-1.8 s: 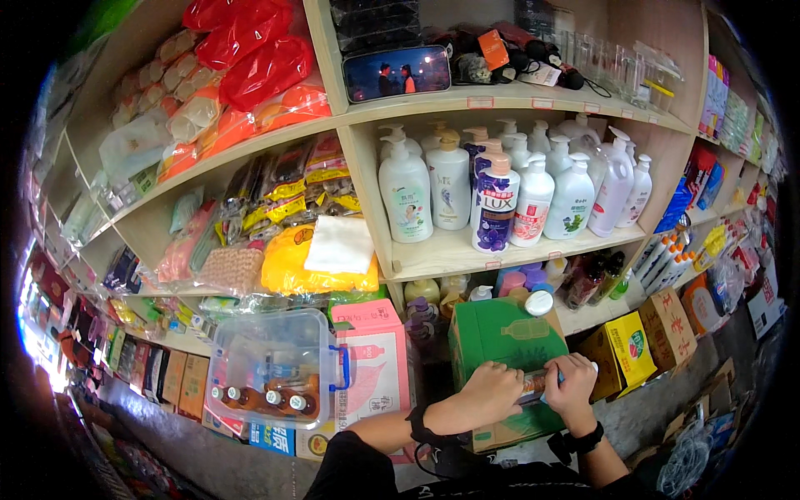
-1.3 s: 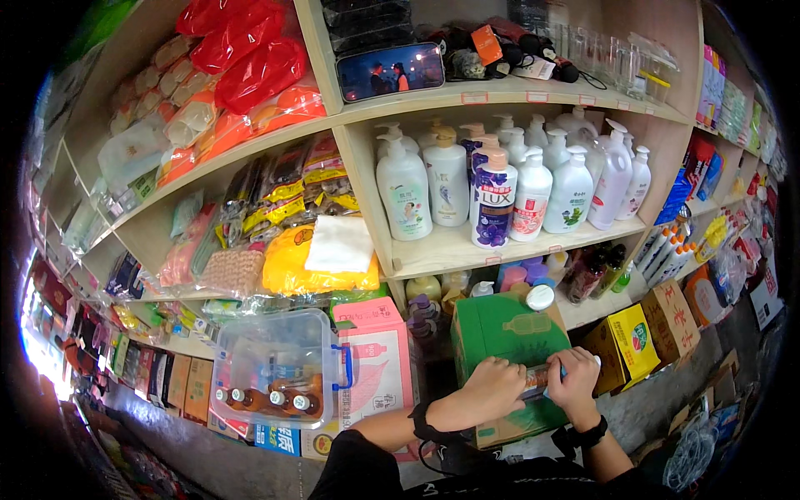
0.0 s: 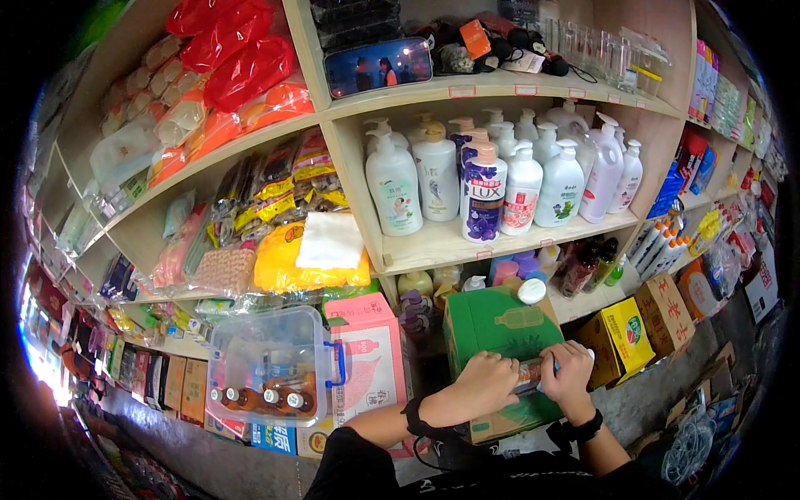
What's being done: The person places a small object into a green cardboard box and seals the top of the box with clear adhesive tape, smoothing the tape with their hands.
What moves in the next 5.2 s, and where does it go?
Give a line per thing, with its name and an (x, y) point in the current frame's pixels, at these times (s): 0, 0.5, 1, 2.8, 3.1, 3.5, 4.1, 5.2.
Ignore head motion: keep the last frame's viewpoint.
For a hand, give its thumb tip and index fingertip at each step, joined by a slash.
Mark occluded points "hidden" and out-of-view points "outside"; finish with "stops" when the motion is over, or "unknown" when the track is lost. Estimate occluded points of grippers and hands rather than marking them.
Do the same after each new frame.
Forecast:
left hand: (510, 400)/(510, 361) (509, 400)/(509, 363) (510, 399)/(508, 363) (510, 400)/(509, 361) (510, 399)/(509, 360) (509, 403)/(509, 362) (599, 393)/(617, 376) (635, 440)/(629, 425)
right hand: (547, 352)/(547, 355) (547, 352)/(546, 355) (547, 351)/(547, 354) (549, 351)/(547, 355) (549, 350)/(547, 355) (546, 354)/(545, 356) (534, 347)/(536, 343) (532, 344)/(533, 346)

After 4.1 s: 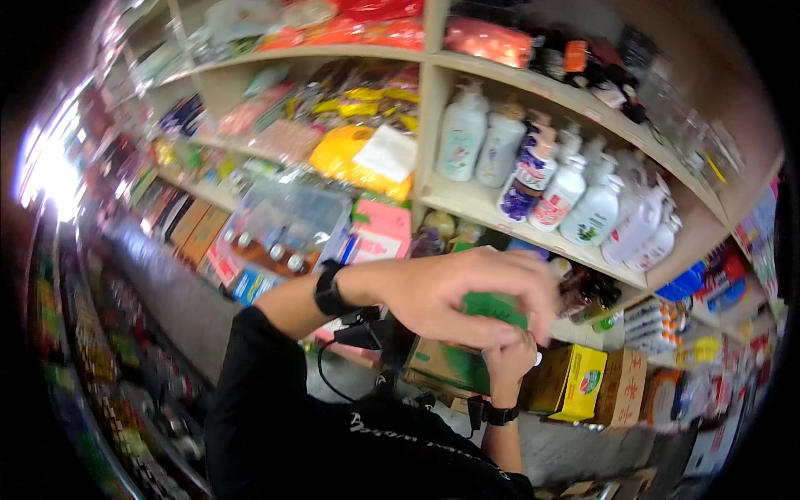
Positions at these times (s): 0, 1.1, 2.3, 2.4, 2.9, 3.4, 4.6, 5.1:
amber tea bottle with white cap: (492, 356) (498, 342) (484, 344) stops
left hand: (512, 345)/(531, 343) (518, 413)/(520, 393) (391, 335)/(390, 324) (400, 330)/(398, 321) (470, 338)/(476, 325) (481, 331)/(483, 324) stops

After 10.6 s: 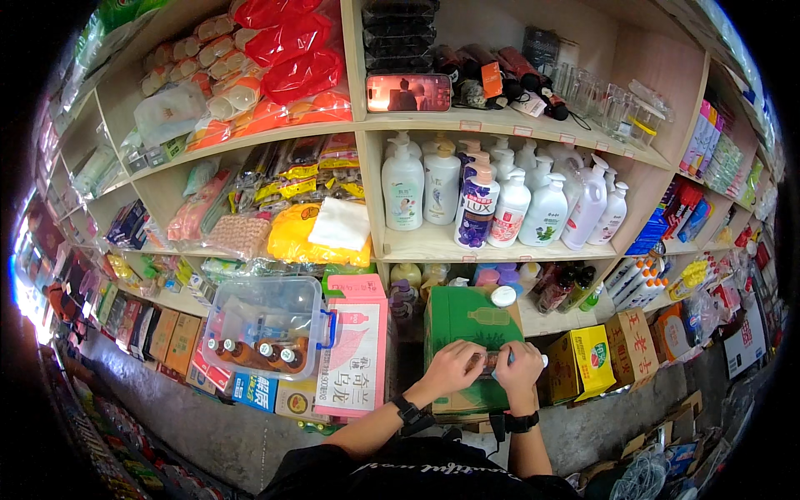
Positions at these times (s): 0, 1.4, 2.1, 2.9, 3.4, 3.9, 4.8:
amber tea bottle with white cap: (491, 362) (491, 362) (491, 362) (492, 362) (491, 362) (491, 363) (478, 351)
light blue cloth: (510, 357) (510, 358) (510, 358) (510, 358) (510, 358) (510, 358) (494, 346)
left hand: (482, 357)/(481, 349) (482, 356)/(481, 350) (482, 356)/(481, 349) (482, 356)/(481, 350) (482, 356)/(481, 349) (482, 356)/(481, 349) (471, 340)/(469, 336)

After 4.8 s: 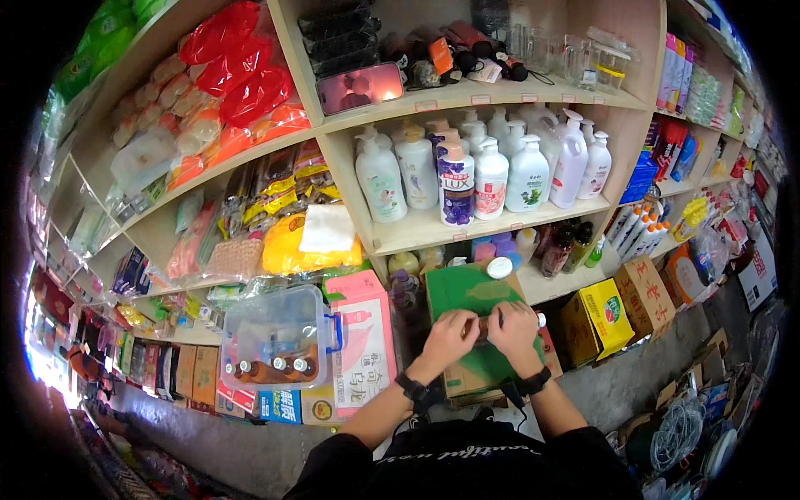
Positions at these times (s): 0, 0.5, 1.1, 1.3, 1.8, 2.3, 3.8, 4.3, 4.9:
amber tea bottle with white cap: (485, 327) (460, 313) stops
light blue cloth: (500, 320) (468, 317) (484, 308) stops
left hand: (476, 318)/(473, 314) (463, 322)/(457, 295) (466, 322)/(473, 293) (467, 324)/(475, 297) stops
right hand: (495, 307)/(499, 310) (459, 287)/(462, 276) (479, 225)/(473, 202) (465, 144)/(455, 126) (413, 110)/(398, 81) (406, 112)/(402, 94) stops

